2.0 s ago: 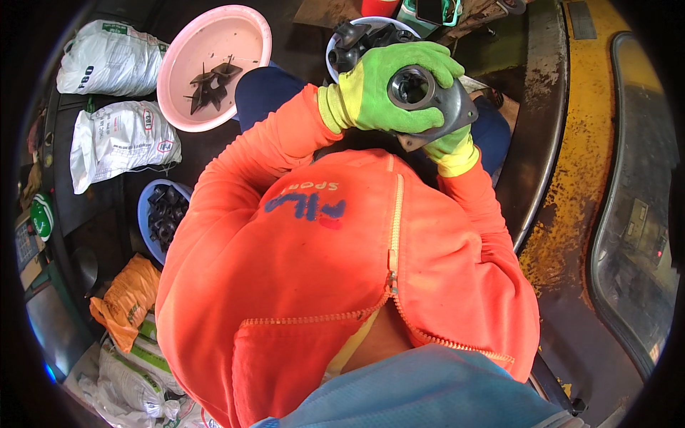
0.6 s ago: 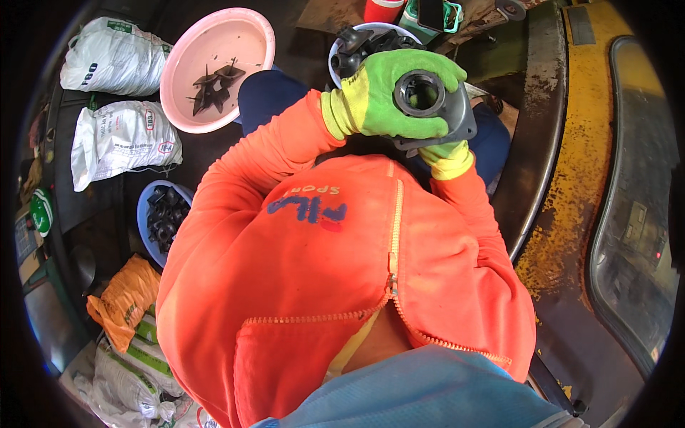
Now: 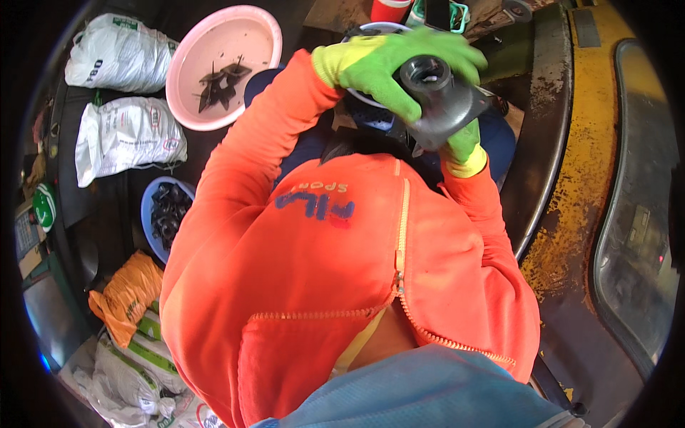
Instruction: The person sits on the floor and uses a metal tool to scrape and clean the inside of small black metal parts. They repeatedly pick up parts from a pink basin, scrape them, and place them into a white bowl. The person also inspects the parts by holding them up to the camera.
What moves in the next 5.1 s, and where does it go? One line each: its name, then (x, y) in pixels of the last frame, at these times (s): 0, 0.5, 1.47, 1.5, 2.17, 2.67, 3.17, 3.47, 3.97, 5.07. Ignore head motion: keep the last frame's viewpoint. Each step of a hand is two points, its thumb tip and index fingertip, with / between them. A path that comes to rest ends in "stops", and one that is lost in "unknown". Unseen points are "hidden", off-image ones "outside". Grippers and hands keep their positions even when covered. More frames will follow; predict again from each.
black flanged funnel-shaped part: (439, 96) (438, 107) (446, 87) (445, 89) (417, 151) (424, 73) (430, 69) (404, 68) (388, 75) (395, 45)
black-handled metal scraping knife: hidden hidden hidden hidden hidden (475, 81) (472, 99) (460, 78) (433, 80) (417, 82)
left hand: (426, 117)/(478, 86) (447, 131)/(462, 93) (456, 114)/(458, 66) (457, 117)/(457, 68) (407, 170)/(449, 151) (423, 88)/(445, 48) (410, 64)/(434, 45) (363, 21)/(422, 36) (380, 48)/(408, 46) (392, 72)/outside
right hand: (400, 102)/(409, 65) (414, 111)/(430, 66) (459, 104)/(448, 58) (473, 108)/(452, 60) (378, 170)/(385, 110) (452, 78)/(441, 62) (450, 81)/(459, 66) (445, 74)/(436, 58) (435, 88)/(431, 72) (418, 90)/(409, 75)

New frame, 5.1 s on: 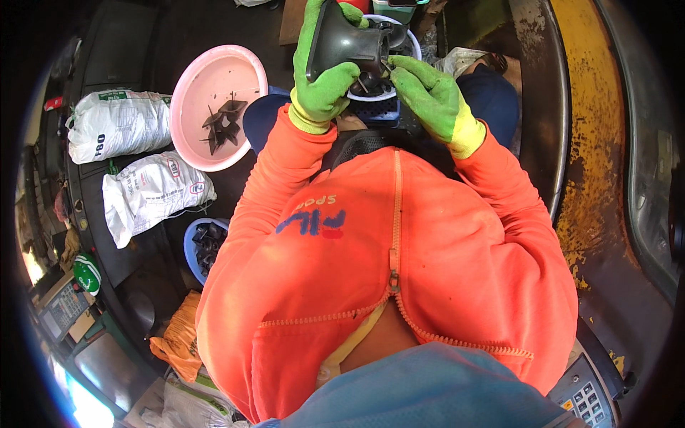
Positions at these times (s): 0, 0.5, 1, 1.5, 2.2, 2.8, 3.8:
black flanged funnel-shaped part: (347, 45) (352, 53) (376, 60) (345, 59) (344, 54) (339, 44) (320, 35)
black-handled metal scraping knife: (390, 70) (414, 96) (425, 55) (395, 55) (391, 61) (383, 65) (472, 28)
left hand: (352, 72)/outside (359, 75)/(325, 8) (299, 70)/(374, 16) (318, 50)/(355, 19) (327, 65)/outside (341, 73)/outside (315, 53)/outside
right hand: (391, 77)/(380, 65) (405, 68)/(377, 90) (412, 56)/(387, 37) (405, 56)/(394, 40) (395, 78)/(391, 57) (386, 78)/(372, 62) (475, 8)/(455, 7)

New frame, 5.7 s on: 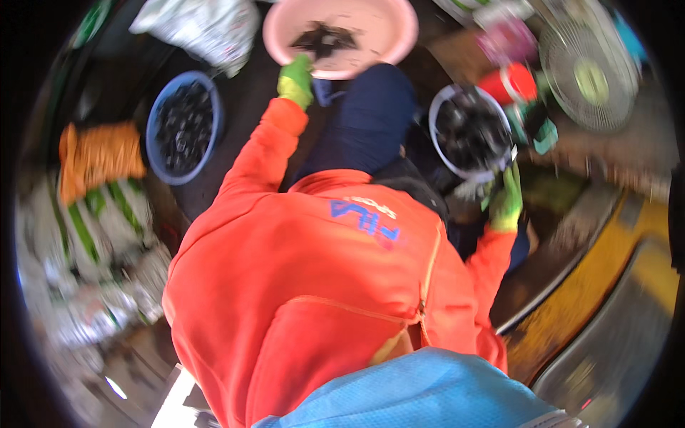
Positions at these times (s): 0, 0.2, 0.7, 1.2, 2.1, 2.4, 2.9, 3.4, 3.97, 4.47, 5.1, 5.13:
black-handled metal scraping knife: (500, 180) (514, 187) (506, 188) (492, 165) hidden hidden hidden hidden hidden hidden hidden hidden
black flanged funnel-shaped part: hidden hidden hidden (505, 137) (515, 196) (498, 204) (526, 203) (502, 212) (525, 208) (507, 215) (526, 209) (525, 209)
left hand: (316, 70)/(319, 65) (412, 55)/(416, 46) (469, 98)/(447, 71) (505, 147)/(512, 115) (509, 205)/(529, 195) (492, 215)/(510, 216) (520, 216)/(540, 198) (489, 224)/(513, 221) (518, 221)/(543, 204) (497, 231)/(520, 222) (521, 221)/(544, 199) (521, 220)/(541, 198)
right hand: (501, 175)/(505, 162) (520, 184)/(517, 175) (517, 182)/(513, 174) (488, 169)/(493, 158) (479, 189)/(514, 167) (480, 195)/(495, 167) (505, 185)/(525, 174) (459, 206)/(491, 179) (511, 186)/(531, 173) (470, 202)/(498, 182) (507, 190)/(528, 179) (511, 194)/(530, 181)

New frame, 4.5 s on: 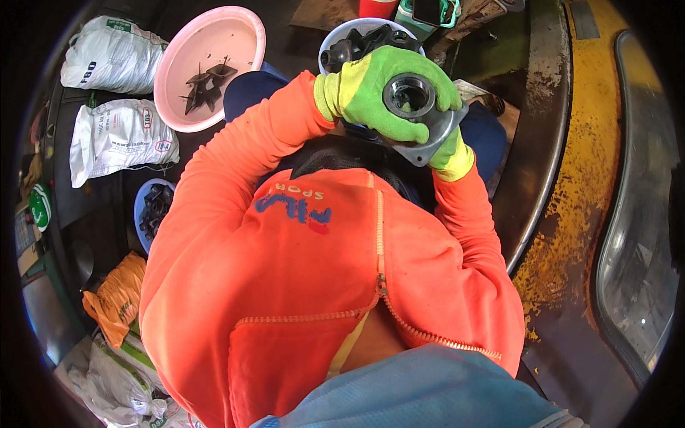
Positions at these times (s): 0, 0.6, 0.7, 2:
black flanged funnel-shaped part: (415, 112) (438, 90) (438, 90) (434, 96)
left hand: (418, 137)/(438, 108) (444, 105)/(451, 63) (444, 104)/(447, 65) (440, 113)/(446, 78)
right hand: (385, 127)/(391, 87) (407, 87)/(423, 58) (413, 87)/(426, 59) (402, 89)/(408, 61)

